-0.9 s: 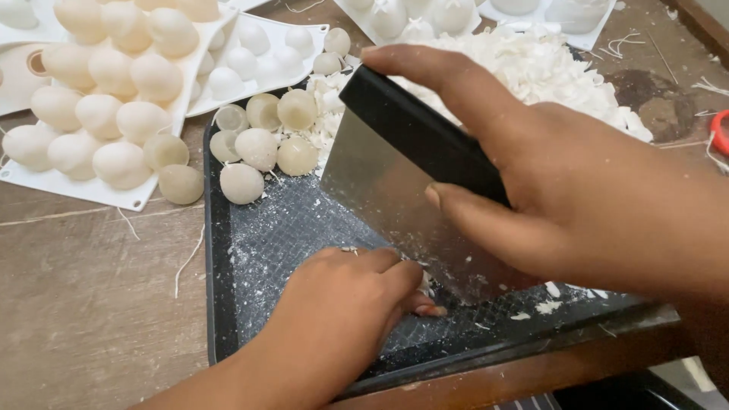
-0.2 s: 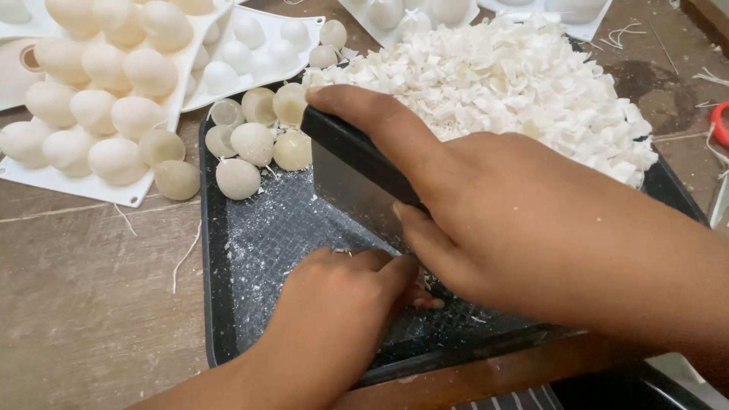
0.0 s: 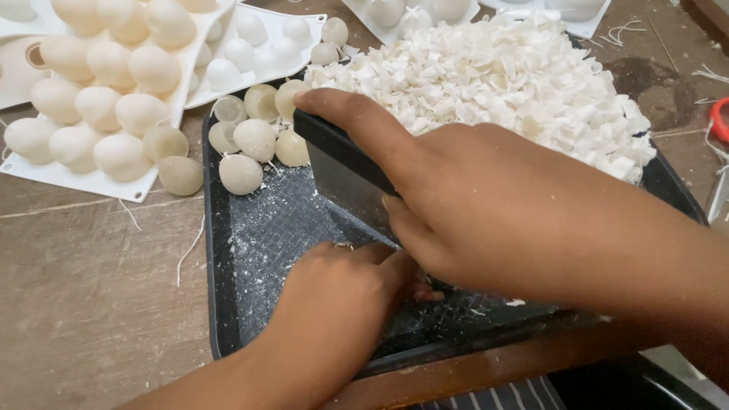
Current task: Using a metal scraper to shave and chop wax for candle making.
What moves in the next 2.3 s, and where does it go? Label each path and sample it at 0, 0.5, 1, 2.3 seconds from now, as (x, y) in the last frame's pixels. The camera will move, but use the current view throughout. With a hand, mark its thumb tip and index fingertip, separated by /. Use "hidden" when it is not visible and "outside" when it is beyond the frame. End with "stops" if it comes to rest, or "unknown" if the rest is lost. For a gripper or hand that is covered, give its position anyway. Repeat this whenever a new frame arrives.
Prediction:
metal scraper with black handle: (374, 199) (419, 167) (407, 169) (366, 185)
right hand: (408, 209)/(324, 99) (426, 176)/(376, 50) (423, 186)/(367, 45) (401, 199)/(319, 86)

